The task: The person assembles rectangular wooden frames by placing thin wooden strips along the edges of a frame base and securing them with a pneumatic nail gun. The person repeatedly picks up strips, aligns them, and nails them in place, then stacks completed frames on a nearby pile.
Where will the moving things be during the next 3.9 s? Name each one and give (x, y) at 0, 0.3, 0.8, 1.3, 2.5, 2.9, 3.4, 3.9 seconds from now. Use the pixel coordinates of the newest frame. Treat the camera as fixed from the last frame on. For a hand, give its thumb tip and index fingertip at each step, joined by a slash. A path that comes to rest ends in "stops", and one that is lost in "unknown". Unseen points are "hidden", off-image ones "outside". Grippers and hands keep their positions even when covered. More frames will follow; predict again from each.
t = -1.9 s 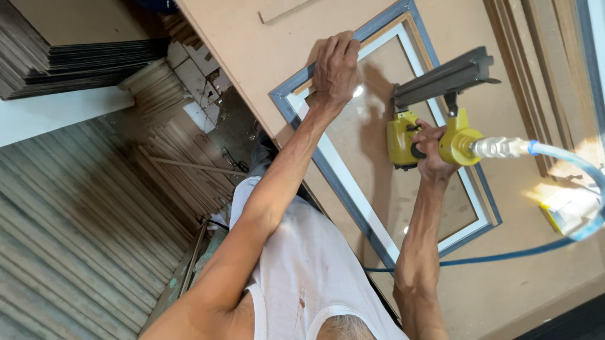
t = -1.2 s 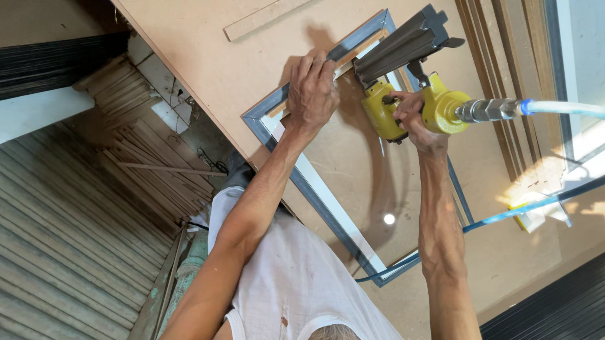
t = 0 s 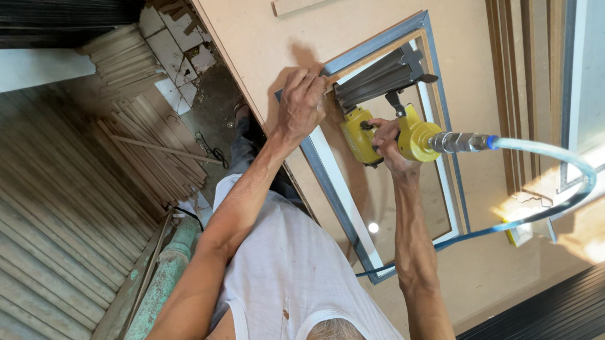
yellow pneumatic nail gun: (389, 118) (390, 149) (413, 311) (401, 312) (387, 331) (386, 328) (388, 332) (393, 331)
gray rectangular frame with white border: (380, 156) (383, 156) (409, 132) (461, 236) (370, 195) stops
short thin wooden strip: (354, 69) (359, 63) outside (539, 317) (409, 282) stops
long thin wooden strip: hidden hidden hidden hidden (473, 158) (413, 175) (403, 171) (404, 168)
left hand: (316, 84)/(318, 81) (317, 80)/(323, 63) outside (538, 267)/(541, 269) (458, 143)/(469, 139) (396, 156)/(404, 157) (409, 194)/(415, 196) (408, 193)/(411, 195)
right hand: (387, 141)/(389, 137) (382, 170)/(388, 168) (405, 310)/(404, 314) (396, 310)/(400, 317) (390, 330)/(394, 337) (387, 327)/(392, 331) (384, 332)/(389, 337) (384, 332)/(392, 338)

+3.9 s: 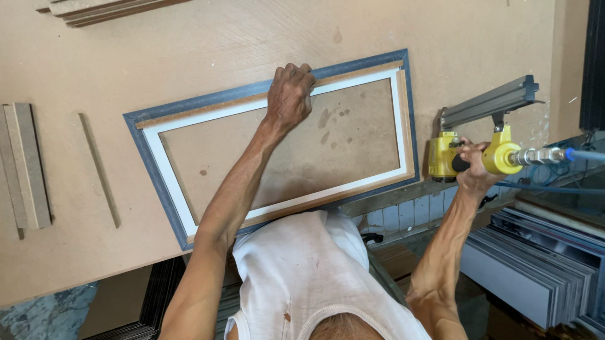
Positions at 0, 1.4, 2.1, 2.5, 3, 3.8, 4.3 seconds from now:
yellow pneumatic nail gun: (477, 140) (362, 121) (349, 123) (278, 132) (271, 142) (305, 108) (274, 102)
long thin wooden strip: (269, 94) (269, 98) (276, 90) (275, 88) (283, 88) (263, 73) (263, 73)
short thin wooden strip: (96, 170) (96, 170) (96, 170) (96, 170) (96, 170) (88, 160) (152, 174)
left hand: (307, 85)/(311, 82) (295, 93)/(299, 86) (285, 85)/(289, 86) (208, 104)/(213, 102) (224, 103)/(234, 100) (130, 166)/(114, 162) (169, 173)/(163, 167)
right hand: (473, 151)/(484, 145) (359, 140)/(364, 132) (349, 139)/(353, 131) (280, 144)/(280, 142) (274, 152)/(273, 152) (311, 116)/(313, 109) (283, 114)/(283, 109)

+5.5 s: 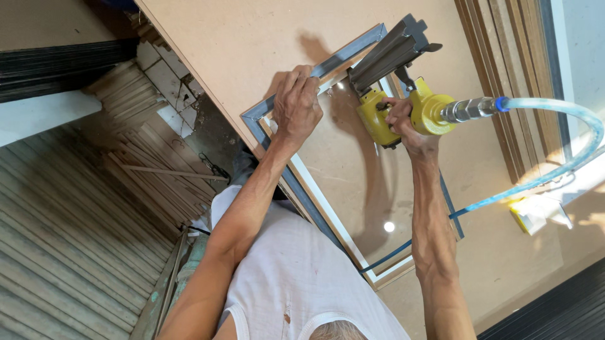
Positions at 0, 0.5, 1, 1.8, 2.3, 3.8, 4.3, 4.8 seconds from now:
yellow pneumatic nail gun: (402, 96) (392, 105) (355, 125) (427, 246) (433, 313) hidden hidden hidden
gray rectangular frame with white border: (357, 161) (357, 161) (357, 161) (370, 175) (363, 178) hidden hidden hidden
short thin wooden strip: (402, 270) (402, 270) (402, 270) (418, 279) (428, 284) hidden hidden hidden
short thin wooden strip: (326, 81) (324, 80) (315, 87) (326, 82) (312, 75) hidden hidden hidden
left hand: (311, 90)/(314, 82) (310, 90)/(316, 80) (294, 108)/(295, 97) (285, 100)/(286, 88) (296, 78)/(296, 70) unknown
right hand: (399, 116)/(400, 120) (391, 128)/(395, 125) (363, 142)/(361, 138) (411, 253)/(419, 252) (432, 312)/(428, 311) unknown

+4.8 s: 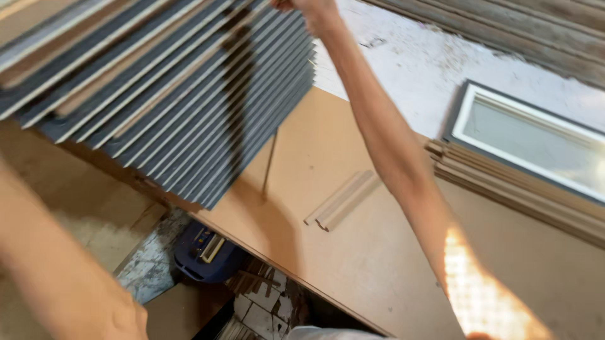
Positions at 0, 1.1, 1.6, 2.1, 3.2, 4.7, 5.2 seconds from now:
gray rectangular frame with white border: (537, 142) (537, 142) (525, 160) (535, 168) (487, 310) stops
long thin wooden strip: hidden hidden hidden hidden (513, 216) (490, 237) (489, 260)
left hand: (27, 52)/(20, 51) (378, 203)/(369, 193) (453, 136)/(443, 130) (447, 119)/(444, 121) (485, 228)/(491, 212) (494, 238)/(494, 232) (491, 262)/(497, 258)
right hand: (281, 16)/outside outside outside outside outside outside outside

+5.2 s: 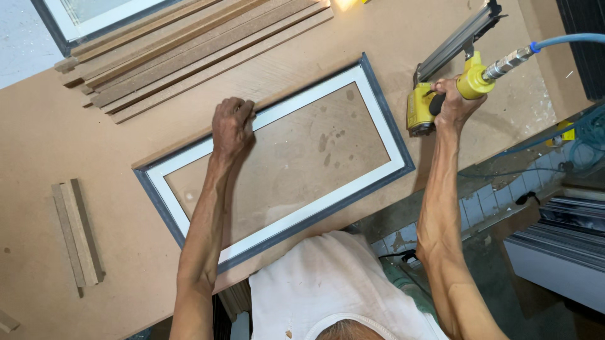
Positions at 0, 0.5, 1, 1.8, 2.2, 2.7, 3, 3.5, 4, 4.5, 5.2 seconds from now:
yellow pneumatic nail gun: (448, 85) (450, 82) (444, 82) (381, 97) (368, 108) (324, 120) (326, 123) (266, 154) (240, 162) (286, 152) (307, 135)
long thin wooden strip: (250, 111) (253, 119) (251, 123) (247, 125) (251, 125) (243, 123) (244, 124) (222, 130) (217, 132) (226, 134) (226, 134)
short thin wooden strip: hidden hidden hidden hidden hidden hidden hidden hidden (81, 228) (81, 228) (120, 226)
left hand: (252, 112)/(252, 104) (258, 121)/(259, 111) (293, 103)/(293, 98) (295, 104)/(299, 100) (295, 99)/(301, 95) (263, 115)/(268, 112) (262, 114)/(267, 111) (203, 147)/(204, 140) (208, 144)/(214, 138) (190, 152)/(180, 139) (129, 236)/(123, 229)
right hand: (448, 78)/(455, 78) (448, 79)/(456, 78) (446, 83)/(456, 81) (385, 106)/(390, 102) (375, 119)/(379, 113) (331, 131)/(334, 125) (334, 136)/(335, 130) (275, 161)/(276, 159) (254, 171)/(253, 169) (296, 158)/(299, 150) (316, 136)/(318, 127)

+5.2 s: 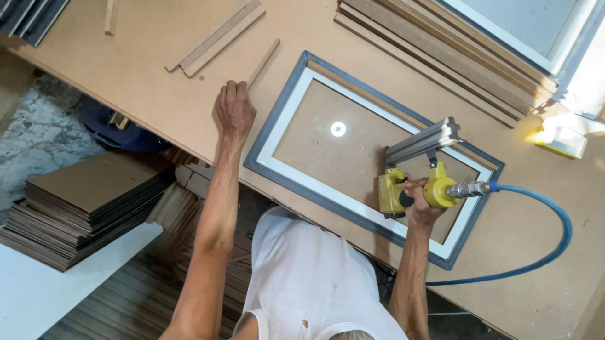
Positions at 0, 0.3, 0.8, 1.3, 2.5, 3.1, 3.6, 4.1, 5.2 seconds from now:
yellow pneumatic nail gun: (416, 176) (409, 170) (407, 154) (353, 83) (323, 120) (355, 141) (520, 277) (512, 285) (527, 301)
gray rectangular frame with white border: (369, 161) (369, 161) (369, 161) (369, 161) (369, 161) (353, 153) (367, 156) hidden (369, 187)
long thin wooden strip: (402, 115) (402, 115) (402, 115) (402, 115) (402, 115) (378, 107) (403, 113) hidden (347, 242)
short thin wooden strip: (253, 77) (282, 108) (287, 99) (291, 102) (287, 111) (286, 107) (277, 93) hidden (470, 234)
left hand: (239, 90)/(243, 82) (270, 119)/(272, 109) (280, 110)/(282, 103) (287, 118)/(284, 107) (276, 140)/(272, 132) (269, 141)/(268, 133) (269, 106)/(267, 83) unknown
right hand: (414, 183)/(423, 180) (408, 177)/(414, 175) (410, 165)/(416, 160) (361, 102)/(364, 103) (336, 138)/(335, 135) (366, 160)/(367, 154) (517, 277)/(520, 282) (507, 285)/(518, 290) (530, 298)/(547, 306)

